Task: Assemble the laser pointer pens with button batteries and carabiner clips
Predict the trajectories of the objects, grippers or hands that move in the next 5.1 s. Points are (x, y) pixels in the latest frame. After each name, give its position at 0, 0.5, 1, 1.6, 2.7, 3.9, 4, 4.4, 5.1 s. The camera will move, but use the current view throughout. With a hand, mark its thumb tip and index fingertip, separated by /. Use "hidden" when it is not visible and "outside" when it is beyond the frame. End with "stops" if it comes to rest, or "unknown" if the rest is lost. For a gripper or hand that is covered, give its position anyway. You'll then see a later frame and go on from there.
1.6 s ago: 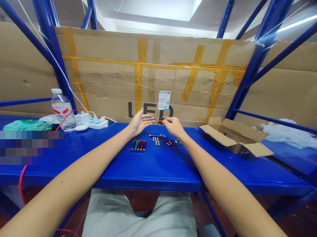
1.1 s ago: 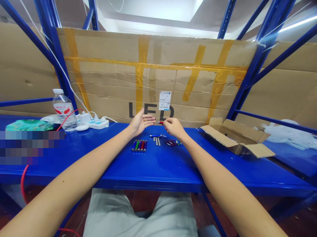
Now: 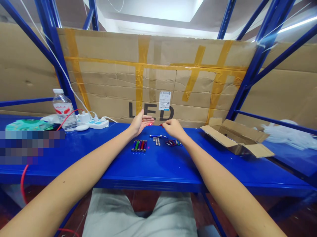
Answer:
red laser pointer pen: (162, 125) (162, 125) (162, 123) (160, 124) (158, 133) (157, 134) (157, 134) (157, 134) hidden
left hand: (143, 109)/(153, 115) (143, 110)/(153, 116) (144, 110)/(154, 117) (157, 125)/(158, 126) (153, 132)/(154, 133) (154, 135)/(155, 135) (154, 135)/(155, 135) (154, 135)/(155, 135) (145, 139)/(146, 140)
right hand: (164, 124)/(163, 130) (163, 125)/(163, 130) (163, 123)/(162, 127) (160, 127)/(160, 123) (164, 132)/(161, 132) (164, 137)/(161, 136) (164, 137)/(161, 136) (163, 137)/(161, 136) (154, 139)/(149, 141)

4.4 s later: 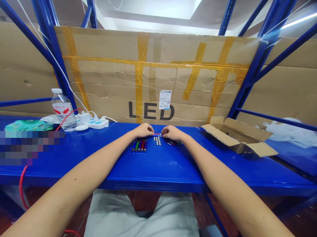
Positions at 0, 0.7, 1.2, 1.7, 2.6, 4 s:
purple laser pointer pen: (146, 145) (146, 145) (146, 146) (163, 148) (169, 134) (164, 130)
left hand: (154, 135)/(155, 134) (145, 139)/(147, 139) (145, 139)/(144, 139) (151, 133)/(151, 135) (156, 143)/(158, 144) (161, 129)/(164, 128)
right hand: (164, 137)/(161, 135) (155, 138)/(149, 141) (150, 144)/(145, 147) (164, 150)/(163, 148) (170, 136)/(172, 134) (165, 132)/(163, 130)

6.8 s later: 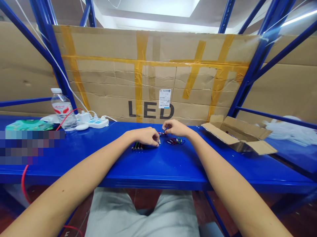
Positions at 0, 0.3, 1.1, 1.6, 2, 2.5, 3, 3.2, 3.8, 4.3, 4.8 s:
purple laser pointer pen: (165, 130) (165, 130) (163, 129) (163, 130) (162, 130) (162, 129) (162, 129) (162, 128) (160, 125) stops
silver pen end cap: hidden hidden hidden hidden hidden hidden hidden (151, 122) (156, 123) stops
left hand: (157, 146)/(157, 145) (155, 146)/(155, 147) (160, 128)/(164, 128) (148, 135)/(147, 136) (143, 136)/(143, 136) (137, 135)/(141, 135) (140, 129)/(144, 128) (151, 122)/(152, 122) (156, 125)/(157, 126) (160, 123)/(156, 125) (159, 124)/(157, 125)
right hand: (167, 132)/(164, 131) (166, 133)/(164, 131) (164, 132)/(162, 130) (163, 133)/(161, 131) (162, 133)/(161, 131) (162, 133)/(160, 131) (162, 133)/(160, 131) (162, 131)/(160, 130) (161, 128)/(157, 126) (162, 125)/(161, 125) (160, 125)/(158, 126)

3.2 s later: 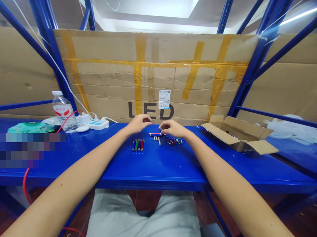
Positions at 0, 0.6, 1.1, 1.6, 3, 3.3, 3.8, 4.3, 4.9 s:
silver pen end cap: (151, 122) (156, 124) (157, 124) (158, 124) (158, 125) (158, 124) (158, 125) (158, 124) hidden
left hand: (151, 123)/(152, 123) (156, 126)/(157, 127) (159, 124)/(156, 125) (159, 125)/(157, 126) stops
right hand: (162, 132)/(160, 130) (161, 128)/(157, 127) (162, 126)/(161, 125) (160, 126)/(158, 126) (160, 126)/(160, 126) (160, 124)/(160, 130) (158, 126)/(161, 126) (159, 126)/(157, 124) (161, 125)/(160, 127)

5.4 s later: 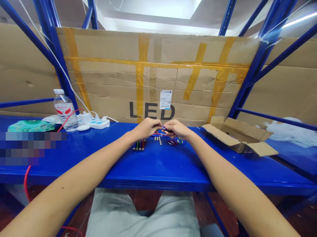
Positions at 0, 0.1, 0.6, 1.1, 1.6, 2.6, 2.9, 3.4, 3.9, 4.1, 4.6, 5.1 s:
purple laser pointer pen: (163, 128) (163, 127) (163, 126) (164, 124) (163, 125) (163, 124) (162, 126) (156, 119) (154, 119) (152, 123) (154, 122) (156, 122)
purple carabiner clip: hidden hidden hidden hidden hidden hidden hidden (168, 141) (169, 122) (165, 123) stops
left hand: (160, 127)/(162, 129) (160, 127)/(162, 129) (159, 127)/(158, 128) (160, 126)/(159, 127) (160, 127)/(160, 129) (163, 132)/(164, 119) (162, 132)/(163, 118) (159, 127)/(158, 111) (161, 125)/(155, 113) (156, 123)/(156, 116) (160, 124)/(160, 125) (161, 124)/(157, 127)
right hand: (162, 126)/(166, 131) (162, 125)/(165, 129) (161, 128)/(162, 127) (164, 125)/(163, 126) (162, 127)/(164, 128) (160, 122)/(161, 124) (160, 121)/(161, 125) (169, 147)/(170, 145) (166, 122)/(170, 124) (164, 123)/(167, 124) stops

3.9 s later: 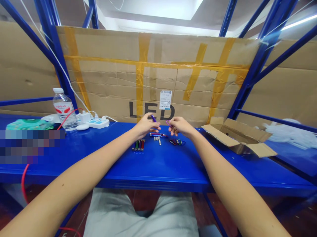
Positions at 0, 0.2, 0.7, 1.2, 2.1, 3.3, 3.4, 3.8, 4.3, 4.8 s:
purple laser pointer pen: (154, 119) (151, 123) (154, 122) (155, 123) (157, 124) (158, 123) (160, 123) (162, 124) stops
purple carabiner clip: (168, 122) (165, 123) (163, 124) (162, 124) (161, 125) (163, 127) hidden hidden hidden hidden
left hand: (160, 125)/(155, 113) (155, 123)/(155, 116) (160, 124)/(159, 125) (160, 124)/(157, 127) (158, 126)/(161, 125) (155, 112)/(155, 118) (146, 107)/(154, 115) (142, 107)/(154, 114) stops
right hand: (166, 122)/(169, 124) (163, 123)/(167, 124) (161, 123)/(164, 124) (161, 125)/(166, 124) (163, 125)/(161, 126) (161, 126)/(160, 130) (163, 125)/(161, 128) (164, 126)/(164, 129) stops

